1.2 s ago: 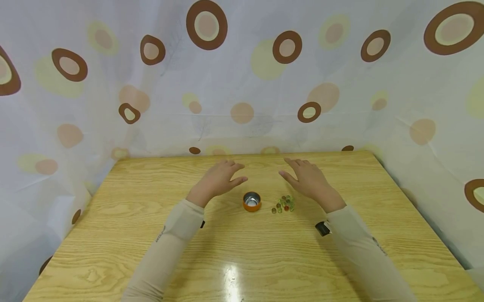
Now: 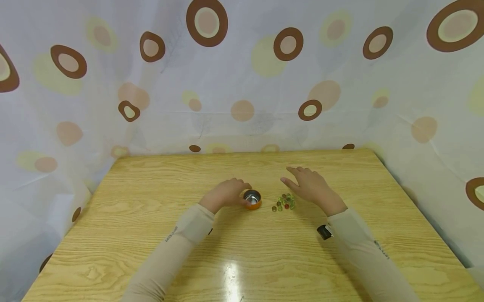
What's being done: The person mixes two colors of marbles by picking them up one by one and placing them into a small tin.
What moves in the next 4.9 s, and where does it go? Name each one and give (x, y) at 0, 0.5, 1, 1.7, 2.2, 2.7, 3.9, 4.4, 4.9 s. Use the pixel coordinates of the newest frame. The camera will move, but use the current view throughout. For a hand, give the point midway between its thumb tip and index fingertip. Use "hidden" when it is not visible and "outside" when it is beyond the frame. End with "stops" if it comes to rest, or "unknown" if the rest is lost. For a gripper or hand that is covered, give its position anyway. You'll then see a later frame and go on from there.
right hand: (288, 173) (288, 175) (289, 178) (289, 181) (290, 182) (293, 184) (282, 200) (279, 206) (278, 208)

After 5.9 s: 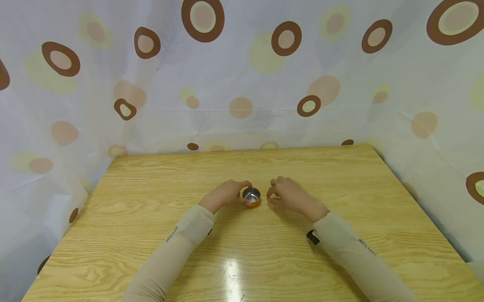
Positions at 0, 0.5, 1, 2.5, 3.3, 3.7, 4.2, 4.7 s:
amber-green glass marble: (268, 199) (264, 189) (256, 188) hidden hidden hidden hidden hidden
right hand: (274, 198) (268, 188) (261, 188) (275, 182) (295, 188) (295, 192) stops

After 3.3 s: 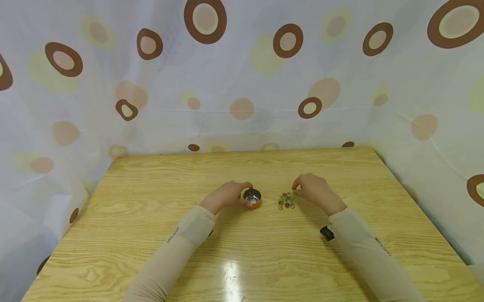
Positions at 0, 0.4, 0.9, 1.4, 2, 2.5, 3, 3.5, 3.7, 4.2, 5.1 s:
green glass marble: (293, 197) (293, 197) (293, 196) (294, 196) (293, 194) (278, 187) (271, 188) (258, 188) (255, 189) hidden hidden
right hand: (296, 190) (296, 194) (296, 195) (297, 195) (296, 192) (282, 186) (275, 188) (263, 188) (260, 189) (268, 185) (289, 186)

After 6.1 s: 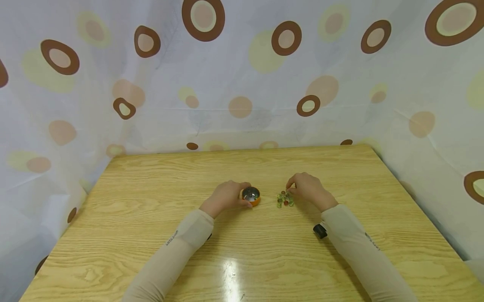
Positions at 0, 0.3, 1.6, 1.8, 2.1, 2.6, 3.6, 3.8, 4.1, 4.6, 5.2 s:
green glass marble: (287, 191) (287, 191) (284, 185) (279, 182) (269, 181) (256, 187) (253, 189) hidden hidden hidden hidden
right hand: (290, 189) (291, 189) (287, 184) (283, 182) (273, 181) (261, 187) (259, 188) (262, 186) (268, 183) (276, 182) (285, 186)

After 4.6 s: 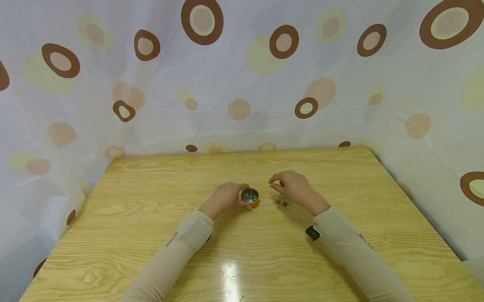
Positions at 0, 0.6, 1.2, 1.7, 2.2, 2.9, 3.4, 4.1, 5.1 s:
amber-green glass marble: (282, 194) (282, 194) (282, 194) (282, 192) (281, 192) (276, 189) (267, 186) (254, 190) (250, 194)
right hand: (275, 184) (284, 188) (285, 192) (285, 192) (284, 192) (280, 189) (271, 186) (258, 190) (255, 193)

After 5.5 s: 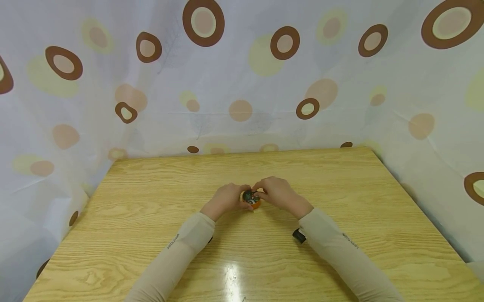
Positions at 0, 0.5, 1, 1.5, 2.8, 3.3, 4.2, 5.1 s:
green glass marble: hidden hidden hidden (281, 197) (274, 193) (263, 191) (252, 195) hidden
right hand: (259, 192) (265, 190) (277, 190) (284, 195) (278, 192) (268, 191) (257, 195) (266, 193)

